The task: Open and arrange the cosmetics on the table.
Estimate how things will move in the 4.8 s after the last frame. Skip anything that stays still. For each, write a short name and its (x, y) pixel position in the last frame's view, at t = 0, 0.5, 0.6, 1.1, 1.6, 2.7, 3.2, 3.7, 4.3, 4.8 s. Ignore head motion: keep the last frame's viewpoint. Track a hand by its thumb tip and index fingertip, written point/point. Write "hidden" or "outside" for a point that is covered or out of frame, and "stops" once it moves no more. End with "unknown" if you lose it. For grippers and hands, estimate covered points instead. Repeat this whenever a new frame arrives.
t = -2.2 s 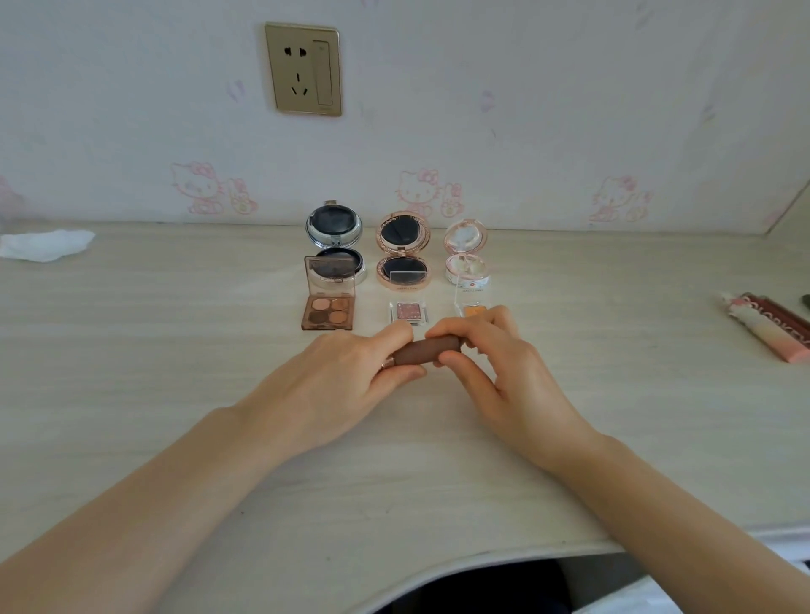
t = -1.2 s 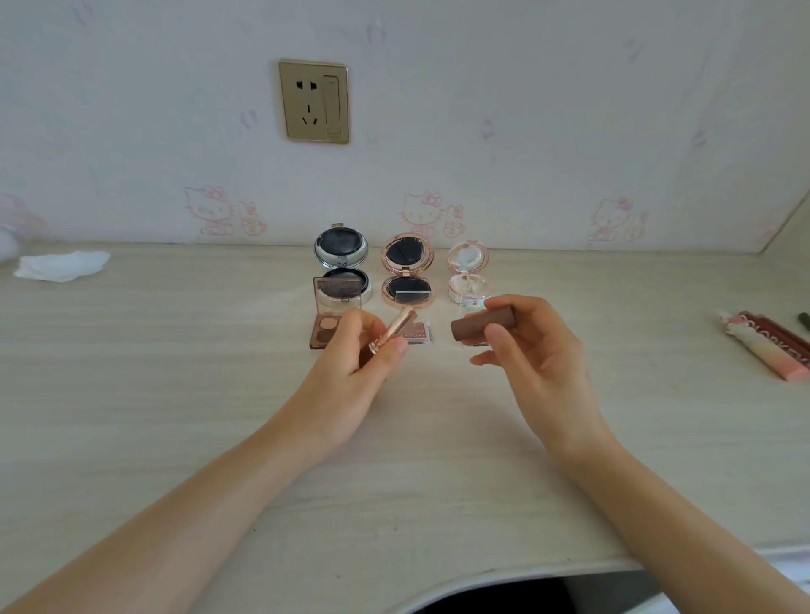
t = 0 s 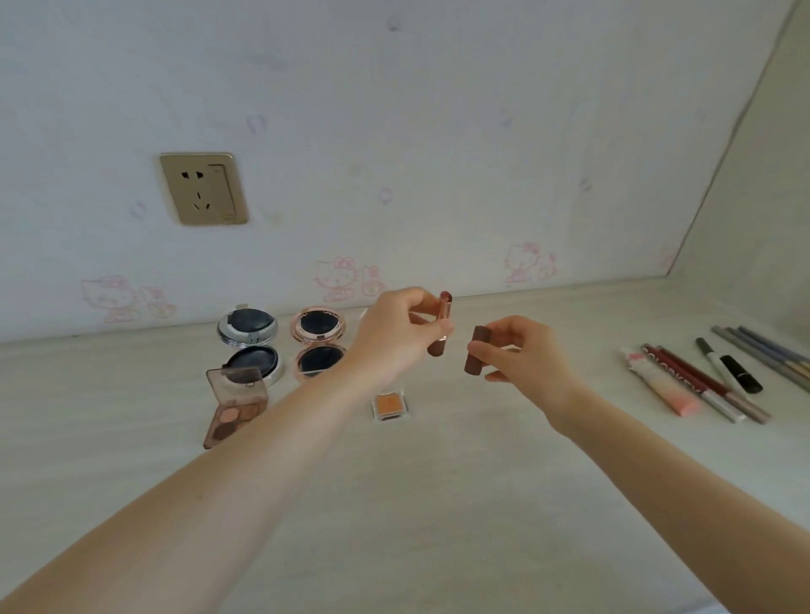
brown and rose-gold lipstick: (440, 324) (437, 341) (437, 340) (432, 329) stops
brown lipstick cap: (477, 351) (455, 347) (454, 346) (448, 334) stops
black lipstick body: (749, 384) (749, 384) (749, 384) (749, 384) (749, 384) hidden (758, 383) (762, 378) (730, 335) (591, 342)
black lipstick cap: (733, 366) (733, 366) (733, 366) (733, 366) (733, 366) hidden (745, 364) (746, 359) (714, 307) (607, 319)
left hand: (453, 320)/(448, 317) (439, 336)/(436, 337) (440, 338)/(435, 337) (426, 337)/(430, 333) (421, 334)/(427, 327) (627, 364)/(622, 356) (716, 360)/(727, 350) (728, 353)/(737, 343) (709, 329)/(701, 325) (585, 341)/(583, 327)
right hand: (471, 343)/(480, 335) (456, 352)/(452, 341) (457, 353)/(453, 341) (447, 345)/(447, 329) (450, 342)/(447, 328) (708, 377)/(692, 363) (757, 390)/(756, 368) (759, 382)/(758, 364) (709, 344)/(719, 337) (627, 319)/(633, 306)

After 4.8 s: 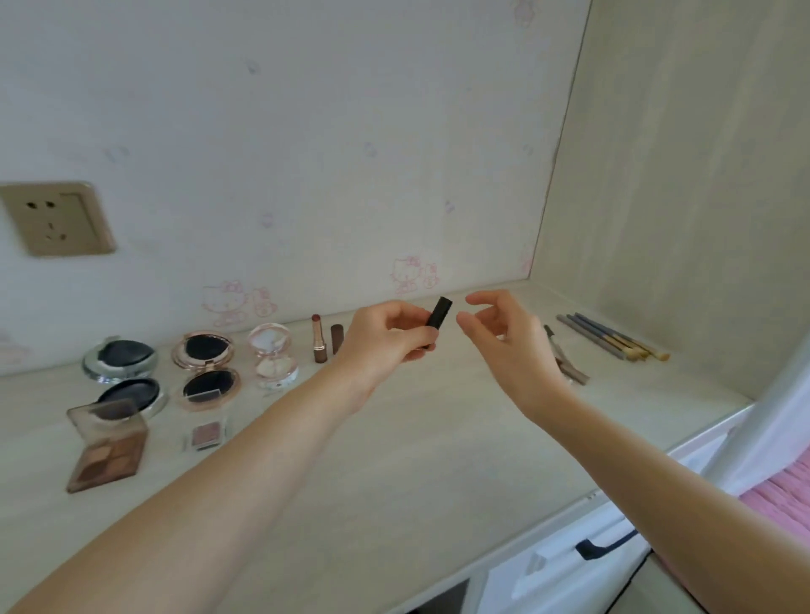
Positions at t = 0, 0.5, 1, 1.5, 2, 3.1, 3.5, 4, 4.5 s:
black lipstick body: (428, 332) (253, 432) (129, 520) (138, 524) (142, 534) (107, 515) (125, 514) (223, 454) (326, 369)
black lipstick cap: (439, 313) (284, 420) (157, 506) (148, 518) (156, 525) (185, 483) (198, 486) (304, 426) (356, 367)
left hand: (433, 334)/(432, 323) (279, 432)/(290, 419) (177, 521)/(172, 508) (161, 528)/(153, 519) (158, 529)/(146, 547) (139, 505)/(138, 517) (149, 507)/(136, 495) (228, 444)/(241, 439) (332, 361)/(329, 362)
right hand: (460, 311)/(465, 301) (297, 417)/(301, 410) (175, 488)/(181, 490) (177, 497)/(171, 500) (171, 522)/(157, 517) (196, 483)/(198, 474) (202, 472)/(200, 480) (308, 414)/(293, 418) (348, 369)/(358, 362)

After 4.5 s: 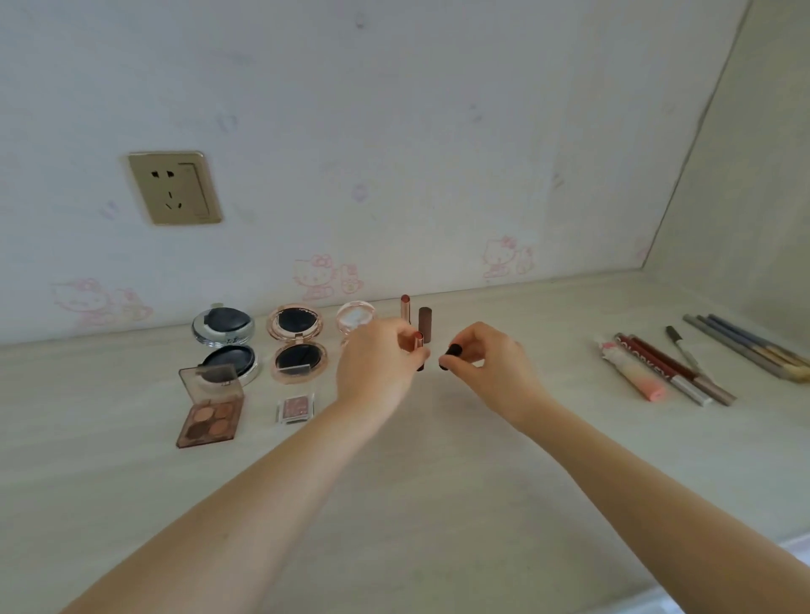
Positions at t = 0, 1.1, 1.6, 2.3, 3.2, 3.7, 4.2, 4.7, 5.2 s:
black lipstick cap: (451, 356) (433, 346) stops
pink lip gloss with bunny cap: (632, 370) (632, 370) (632, 370) (632, 370) (627, 360) (593, 337) (445, 364) (285, 402) (264, 461)
left hand: (425, 346)/(421, 347) (415, 345)/(410, 334) (416, 339)/(404, 327) (541, 334)/(544, 327) (613, 345)/(606, 331) (586, 328)/(583, 317) (452, 358)/(463, 373) (303, 402)/(305, 404) (280, 475)/(280, 442)
right hand: (440, 356)/(451, 350) (427, 357)/(431, 338) (437, 358)/(445, 334) (625, 364)/(620, 350) (636, 359)/(655, 388) (596, 332)/(611, 359) (454, 378)/(458, 389) (342, 404)/(346, 396) (297, 443)/(296, 447)

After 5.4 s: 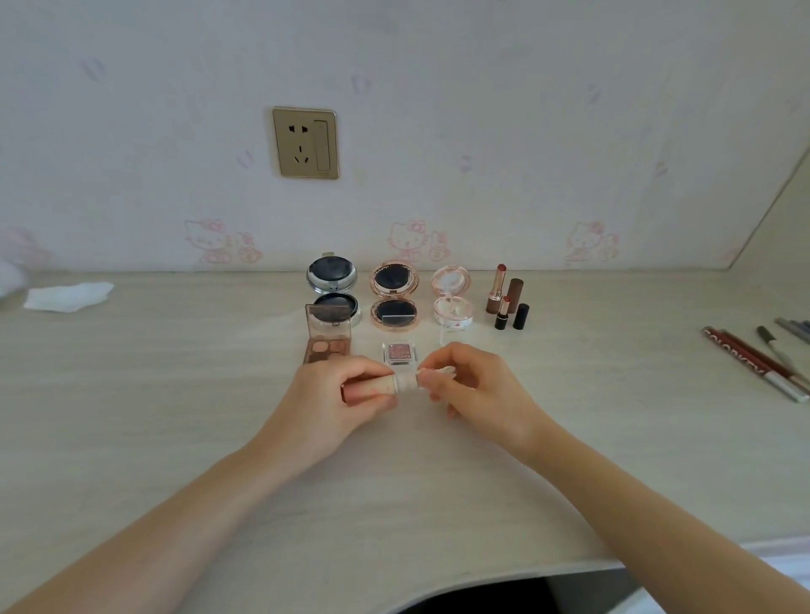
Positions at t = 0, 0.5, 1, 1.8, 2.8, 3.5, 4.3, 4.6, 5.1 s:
pink lip gloss with bunny cap: (396, 382) (397, 396) (397, 397) (398, 396) (403, 385) (412, 377) (444, 387) (486, 394) (537, 378)
left hand: (394, 403)/(397, 378) (401, 408)/(393, 389) (397, 410)/(397, 389) (400, 408)/(396, 382) (395, 394)/(394, 389) (395, 402)/(386, 384) (440, 439)/(446, 388) (482, 446)/(490, 413) (550, 421)/(555, 407)
right hand: (420, 371)/(417, 371) (403, 396)/(401, 395) (404, 411)/(402, 352) (412, 393)/(412, 393) (425, 382)/(426, 353) (443, 374)/(434, 334) (456, 353)/(444, 343) (490, 356)/(476, 349) (521, 349)/(517, 346)

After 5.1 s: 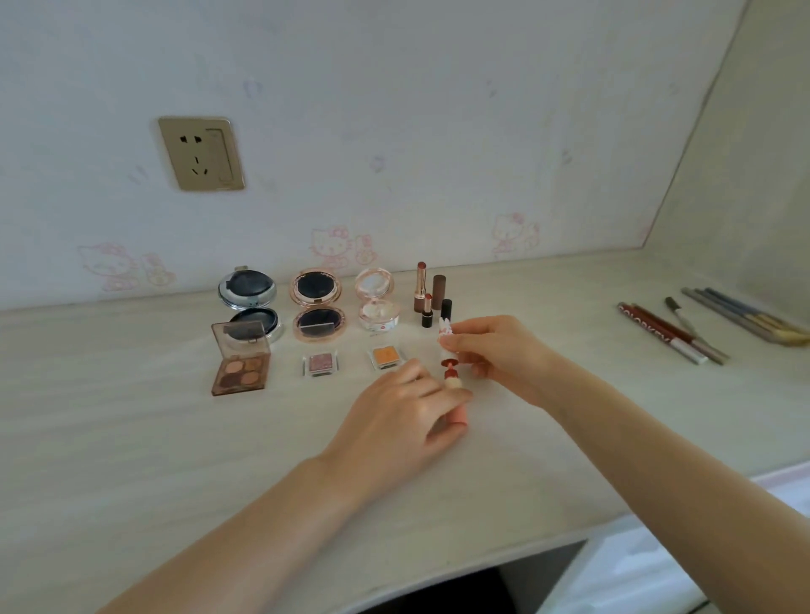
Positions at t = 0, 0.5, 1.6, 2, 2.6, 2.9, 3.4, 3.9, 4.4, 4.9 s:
pink lip gloss with bunny cap: (451, 372) (433, 371) (421, 374) (422, 375) (432, 377) stops
red Colorkey lip gloss with silver cap: (661, 333) (661, 333) (661, 333) (661, 333) (661, 333) (661, 333) (661, 333) (664, 338) (632, 319) (484, 306)
left hand: (464, 415)/(470, 399) (453, 407)/(452, 390) (433, 410)/(435, 398) (443, 411)/(439, 404) (433, 376)/(433, 360) (494, 344)/(503, 335) (626, 332)/(640, 313) (627, 317)/(647, 315) (604, 312)/(604, 310) (484, 317)/(482, 307)
right hand: (439, 345)/(438, 342) (412, 345)/(417, 345) (404, 345)/(424, 354) (413, 344)/(428, 354) (475, 328)/(475, 325) (592, 340)/(585, 332) (694, 345)/(693, 336) (680, 344)/(680, 342) (660, 330)/(658, 321) (535, 301)/(525, 312)

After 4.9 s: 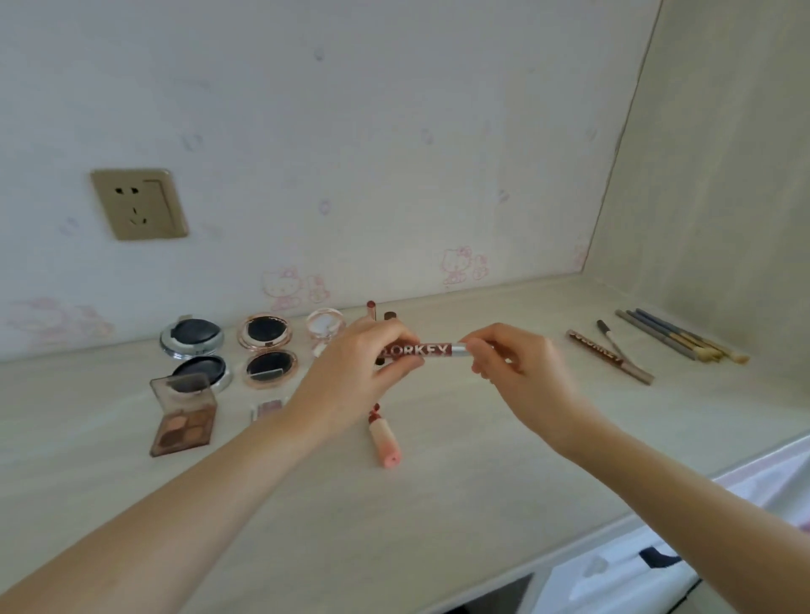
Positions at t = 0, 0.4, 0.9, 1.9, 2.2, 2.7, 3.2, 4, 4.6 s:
red Colorkey lip gloss with silver cap: (421, 349) (272, 410) (197, 455) (204, 468) (205, 464) (203, 461) (206, 464) (208, 463) (218, 446)
left hand: (422, 360)/(420, 349) (290, 419)/(288, 397) (203, 470)/(201, 445) (207, 475)/(217, 453) (201, 471)/(213, 453) (198, 469)/(212, 454) (200, 468)/(211, 456) (199, 470)/(211, 452) (197, 461)/(208, 444)
right hand: (469, 341)/(461, 353) (356, 372)/(350, 402) (276, 409)/(286, 449) (289, 423)/(276, 455) (269, 446)/(272, 429) (272, 443)/(272, 429) (277, 449)/(275, 426) (288, 414)/(283, 447) (318, 407)/(306, 395)

